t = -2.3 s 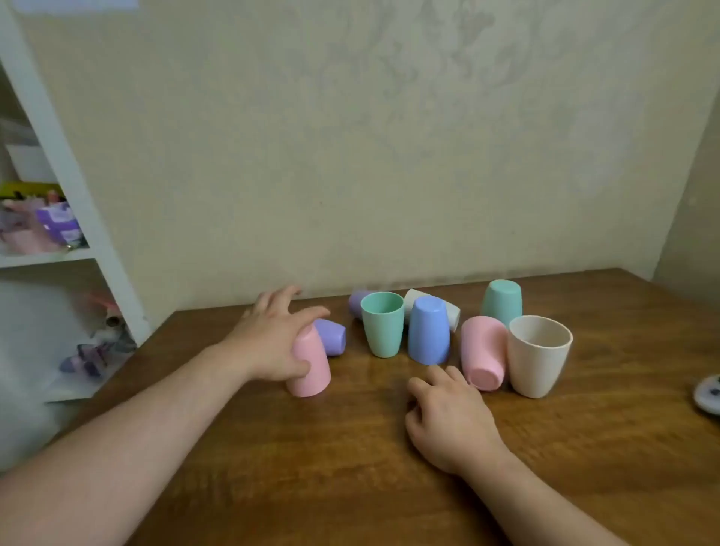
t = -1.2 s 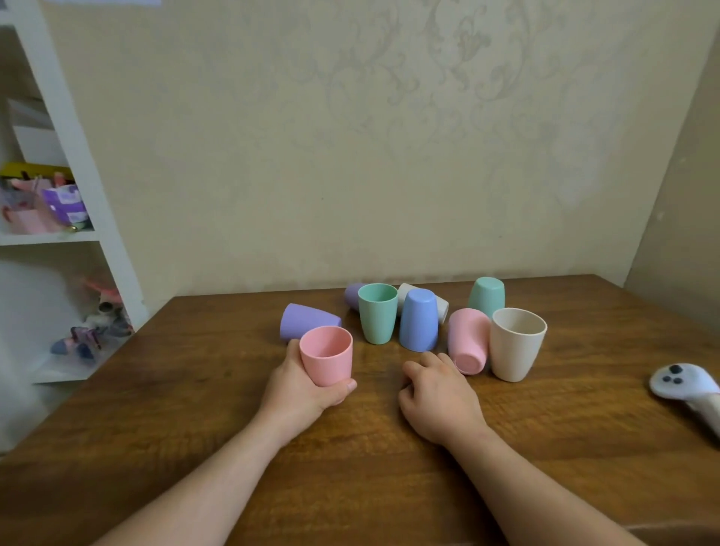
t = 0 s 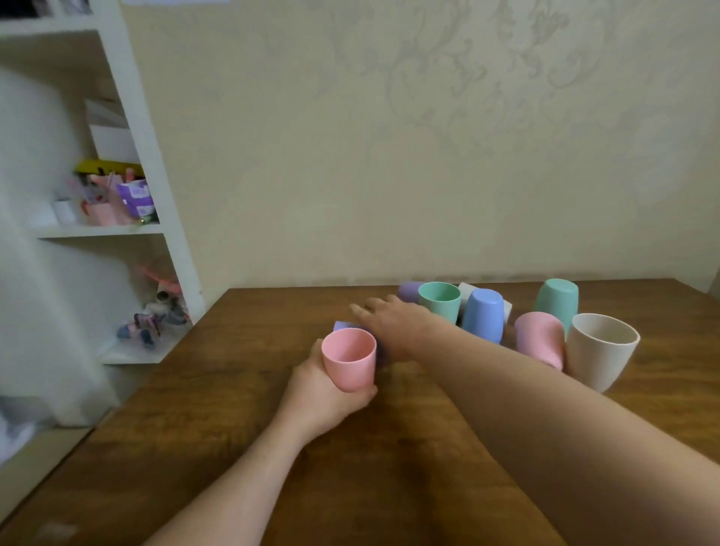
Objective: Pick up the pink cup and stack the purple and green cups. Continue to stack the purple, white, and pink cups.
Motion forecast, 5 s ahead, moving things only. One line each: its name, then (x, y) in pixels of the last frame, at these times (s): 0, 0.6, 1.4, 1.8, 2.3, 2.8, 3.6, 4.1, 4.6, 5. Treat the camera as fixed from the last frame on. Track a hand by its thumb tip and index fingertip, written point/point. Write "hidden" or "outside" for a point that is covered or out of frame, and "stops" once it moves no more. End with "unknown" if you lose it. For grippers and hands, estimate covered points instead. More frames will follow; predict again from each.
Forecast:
pink plastic cup: (349, 361) (369, 348) (370, 356) (376, 356) (373, 357) (374, 356) (406, 346) (416, 343) (361, 342) (357, 340)
purple plastic cup: (351, 326) (424, 267) (382, 320) (396, 313) stops
green plastic cup: (439, 304) (439, 304) (439, 304) (439, 304) (435, 318) (444, 342) (412, 261) (518, 299) stops
purple plastic cup: (409, 292) (409, 292) (409, 292) (409, 292) (409, 292) (409, 292) hidden hidden (400, 312) (388, 319)
left hand: (375, 391)/(343, 343) (399, 379)/(361, 332) (400, 377)/(378, 345) (405, 373)/(372, 344) (400, 375)/(368, 345) (399, 371)/(347, 317) (427, 340)/(414, 317) (451, 341)/(422, 309) (389, 341)/(354, 310) (380, 349)/(354, 323)
right hand: (378, 357)/(361, 309) (404, 291)/(426, 259) (361, 342)/(377, 302) (411, 340)/(409, 280) (426, 317)/(417, 288) (415, 356)/(437, 317) (384, 279)/(404, 258) (430, 335)/(441, 281) (411, 351)/(407, 307) (377, 343)/(375, 302)

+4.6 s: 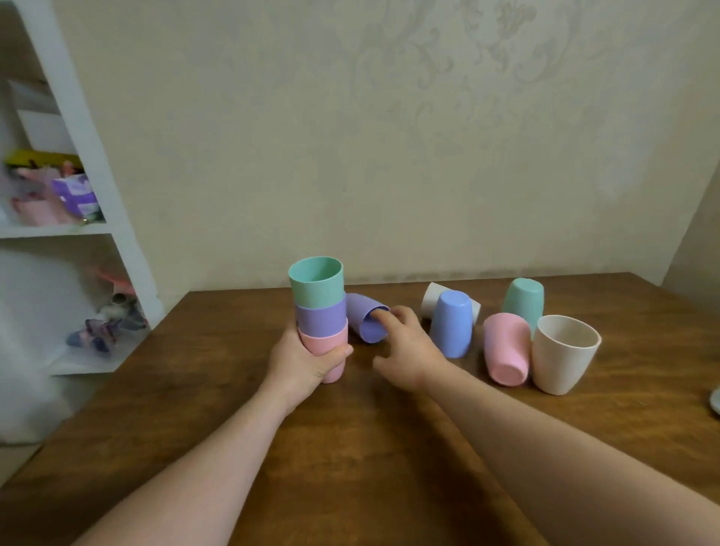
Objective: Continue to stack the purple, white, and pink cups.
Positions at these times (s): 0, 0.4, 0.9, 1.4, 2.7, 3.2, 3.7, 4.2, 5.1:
pink plastic cup: (326, 350) (311, 343) (321, 351) (381, 364) (489, 380) (503, 387) (514, 411) (492, 406) (455, 384)
purple plastic cup: (367, 317) (357, 325) (399, 349) (412, 219) (414, 259) stops
off-white plastic cup: (564, 353) (564, 353) (564, 353) hidden (559, 354) (560, 353) (592, 226) (463, 212) (409, 223)
pink plastic cup: (507, 348) (507, 348) (507, 348) (507, 348) (507, 348) (507, 348) (507, 348) (507, 348) (514, 367)
left hand: (355, 349)/(319, 316) (346, 356)/(319, 329) (355, 351)/(322, 325) (406, 366)/(379, 340) (496, 384)/(454, 345) (498, 383)/(449, 324) (506, 354)/(456, 301) (481, 349)/(443, 305) (449, 334)/(404, 296)
right hand: (378, 358)/(375, 311) (343, 349)/(341, 307) (382, 358)/(418, 293) (385, 208)/(428, 176) (524, 346)/(567, 286) (531, 365)/(565, 338) (554, 217)/(594, 208) (430, 236)/(475, 182) (536, 324)/(586, 338)

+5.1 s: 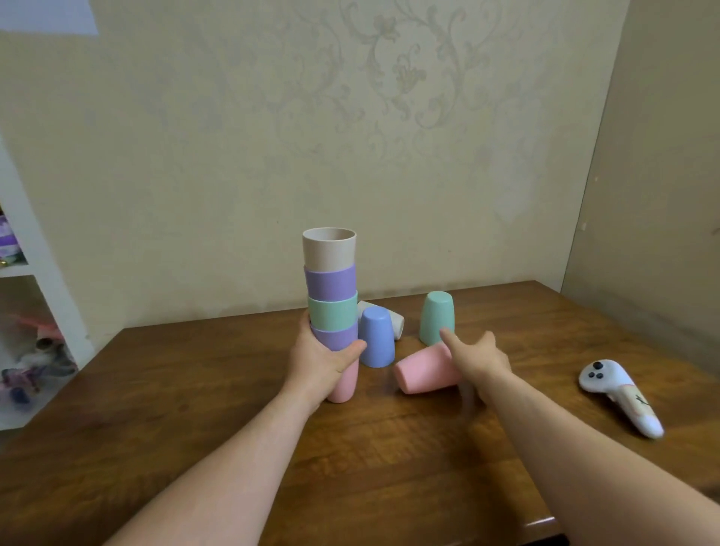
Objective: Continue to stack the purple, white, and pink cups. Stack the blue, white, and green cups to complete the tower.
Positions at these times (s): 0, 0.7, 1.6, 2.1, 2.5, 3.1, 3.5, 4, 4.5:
pink plastic cup: (343, 381) (336, 377) (302, 354) stops
pink plastic cup: (429, 369) (415, 356) (340, 167) (302, 205) (312, 213) (292, 211) stops
blue plastic cup: (377, 337) (377, 337) (377, 337) (377, 337) (377, 337) (368, 340) (378, 348) (371, 230) (287, 169)
left hand: (366, 344)/(326, 314) (360, 345)/(327, 322) (355, 311)/(339, 296) (355, 307)/(319, 288) (357, 305)/(332, 292) (339, 305)/(314, 285) (337, 304)/(314, 285) (337, 301)/(308, 282) (334, 302)/(301, 281)
right hand: (441, 329)/(487, 338) (394, 359)/(438, 305) (329, 171)/(357, 155) (288, 219)/(314, 199) (298, 226)/(325, 211) (378, 347)/(357, 313) (388, 361)/(390, 329) (360, 218)/(373, 209) (273, 183)/(311, 146)

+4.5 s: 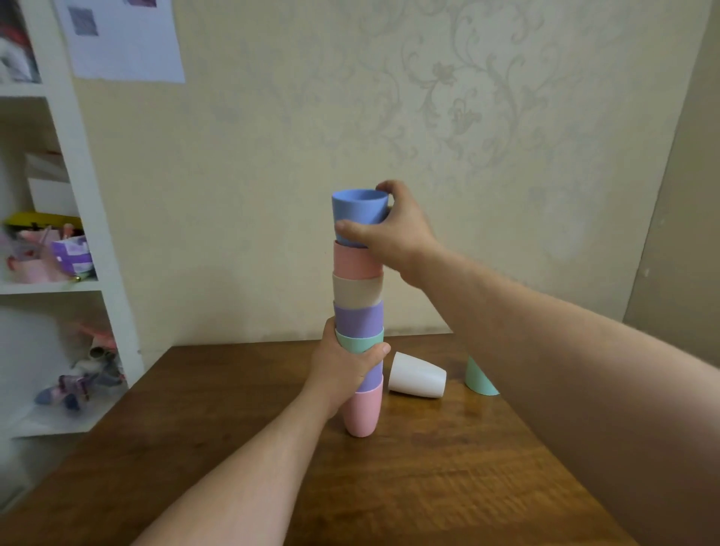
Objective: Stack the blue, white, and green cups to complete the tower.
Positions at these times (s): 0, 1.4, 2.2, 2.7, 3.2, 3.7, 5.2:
white plastic cup: (417, 376) (418, 392) (453, 225) (357, 176) (369, 195) stops
green plastic cup: (480, 376) (480, 376) (480, 376) (480, 376) (480, 376) (480, 366) (373, 167)
left hand: (384, 342)/(350, 317) (387, 342)/(355, 316) (384, 300)/(360, 289) (383, 301)/(360, 289) (387, 313)/(358, 294) (406, 310)/(377, 289) (407, 314)/(372, 290)
right hand: (339, 225)/(375, 189) (399, 418)/(413, 365) (455, 189)/(449, 200) (334, 167)/(364, 159) (358, 203)/(374, 195) (500, 376)/(458, 348) (354, 177)/(380, 165)

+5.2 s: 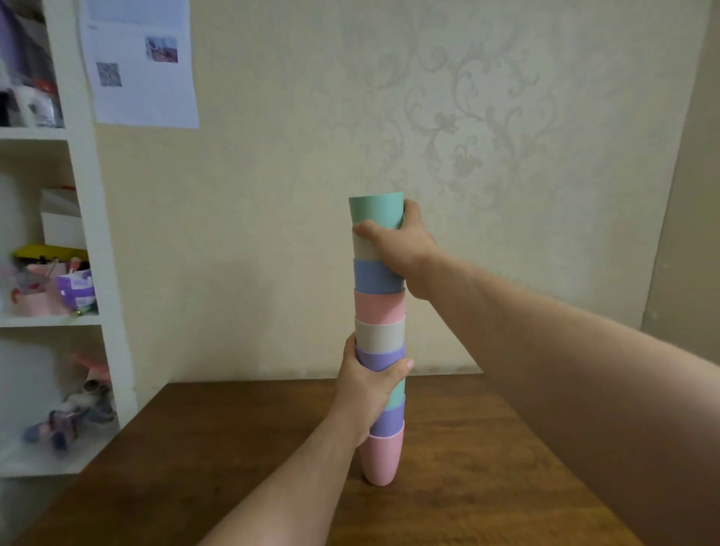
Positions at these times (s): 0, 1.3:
pink plastic cup: (381, 458) (375, 397)
left hand: (410, 361)/(375, 334) (379, 421)/(364, 391)
right hand: (358, 225)/(384, 213) (359, 411)/(376, 387)

